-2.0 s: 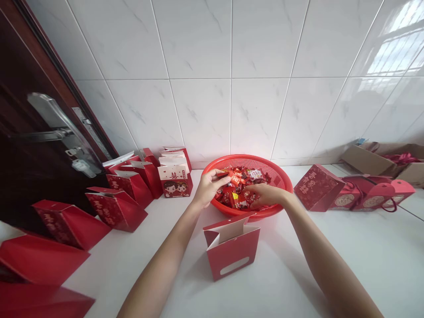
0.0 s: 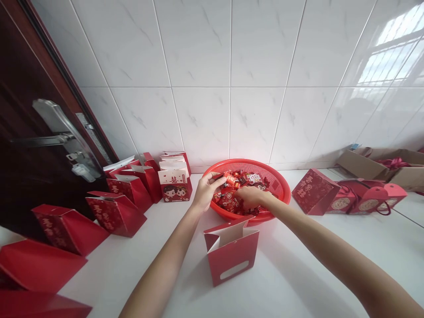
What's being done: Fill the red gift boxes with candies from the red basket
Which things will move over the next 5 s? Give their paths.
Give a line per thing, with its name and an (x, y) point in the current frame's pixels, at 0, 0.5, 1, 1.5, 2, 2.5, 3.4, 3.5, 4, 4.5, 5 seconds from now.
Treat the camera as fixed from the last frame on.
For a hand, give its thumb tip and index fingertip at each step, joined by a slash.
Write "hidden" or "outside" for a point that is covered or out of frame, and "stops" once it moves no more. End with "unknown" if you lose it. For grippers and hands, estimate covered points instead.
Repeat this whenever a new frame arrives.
right hand: (247, 207)/(241, 205) (248, 197)/(240, 199) (240, 194)/(237, 197) (245, 162)/(249, 164) (233, 176)/(240, 176) (240, 166)/(238, 174) (243, 198)/(240, 191) (246, 195)/(243, 189) (246, 213)/(246, 211) (239, 202)/(244, 198) (234, 180)/(236, 181)

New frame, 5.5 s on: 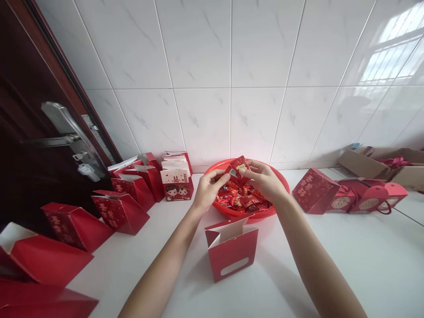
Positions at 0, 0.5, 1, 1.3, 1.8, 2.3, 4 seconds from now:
handful of red wrapped candies: (237, 169) (239, 168) (236, 169) (246, 164) (239, 173) (252, 209) (234, 220)
left hand: (233, 175)/(231, 174) (230, 178)/(232, 165) (234, 179)/(236, 167) (228, 174)/(229, 168) (226, 175)/(219, 166) (223, 238)/(217, 253) (210, 242)/(220, 234)
right hand: (239, 169)/(239, 170) (244, 168)/(243, 166) (242, 175)/(237, 164) (253, 169)/(251, 159) (245, 177)/(239, 172) (267, 214)/(253, 206) (234, 225)/(217, 222)

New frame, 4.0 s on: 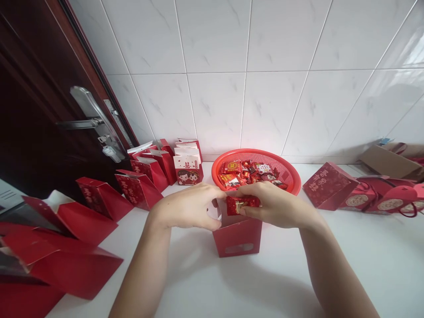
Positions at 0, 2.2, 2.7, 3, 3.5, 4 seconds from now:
red gift box with oval window: (238, 230) (242, 240) (240, 240) (241, 237) (241, 232) (242, 229)
left hand: (218, 222)/(227, 216) (221, 225)/(231, 224) (227, 225)/(234, 221) (234, 235)/(240, 211) (224, 211)/(238, 205) (227, 217)/(225, 215)
right hand: (241, 209)/(225, 205) (216, 210)/(218, 212) unknown

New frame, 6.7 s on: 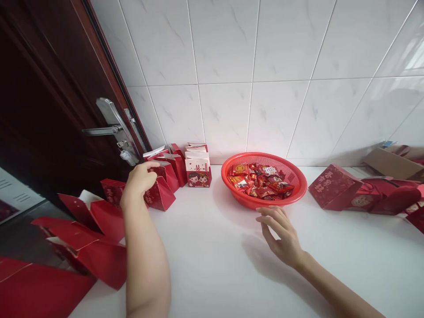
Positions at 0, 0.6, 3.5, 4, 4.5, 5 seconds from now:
red floral gift box with gold characters: (159, 193) (165, 192) (264, 219) (263, 215) (262, 212) (264, 220)
right hand: (267, 222)/(258, 224) (264, 227)/(256, 229) (272, 227)/(279, 210) (277, 216)/(280, 205) (280, 197)/(278, 206) (279, 198)/(286, 218)

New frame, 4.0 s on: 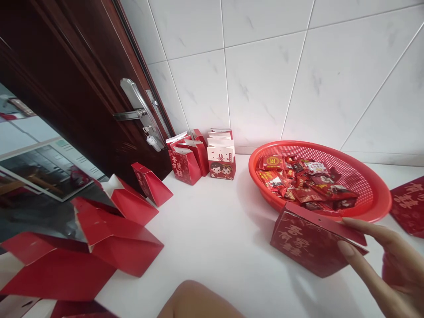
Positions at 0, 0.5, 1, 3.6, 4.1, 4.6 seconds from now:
red floral gift box with gold characters: (317, 239) (317, 238) (324, 257) (323, 254) (322, 249) (319, 248)
red floral gift box with gold characters: (152, 184) (152, 184) (152, 184) hidden (158, 163) (160, 157)
right hand: (341, 243)/(343, 223) (350, 217)/(341, 226) (350, 217)/(355, 248) (351, 222)/(337, 234) (350, 224)/(337, 236) (346, 225)/(332, 231)

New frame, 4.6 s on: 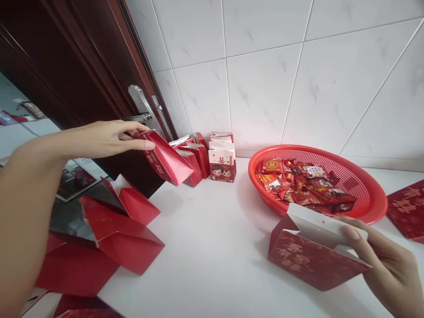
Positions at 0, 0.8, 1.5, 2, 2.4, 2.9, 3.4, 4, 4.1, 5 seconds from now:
red floral gift box with gold characters: (315, 249) (319, 251) (314, 249) (310, 249) (294, 246) (291, 249) stops
red floral gift box with gold characters: (164, 159) (196, 175) (185, 201) (179, 195) (174, 191) stops
left hand: (157, 143)/(150, 134) (186, 157)/(182, 145) (192, 193)/(178, 187) (186, 188)/(174, 177) (250, 200)/(237, 195) (293, 227)/(291, 230) (294, 209)/(293, 208) (288, 184)/(285, 184) (288, 186)/(285, 186) (294, 171)/(283, 168)
right hand: (341, 227)/(329, 234) (342, 228)/(332, 232) (343, 225)/(334, 238) (338, 225)/(325, 229) (327, 227)/(315, 230) (362, 181)/(348, 184) (323, 202)/(312, 187) (312, 207)/(295, 195) (308, 202)/(298, 197) (296, 180)/(285, 172)

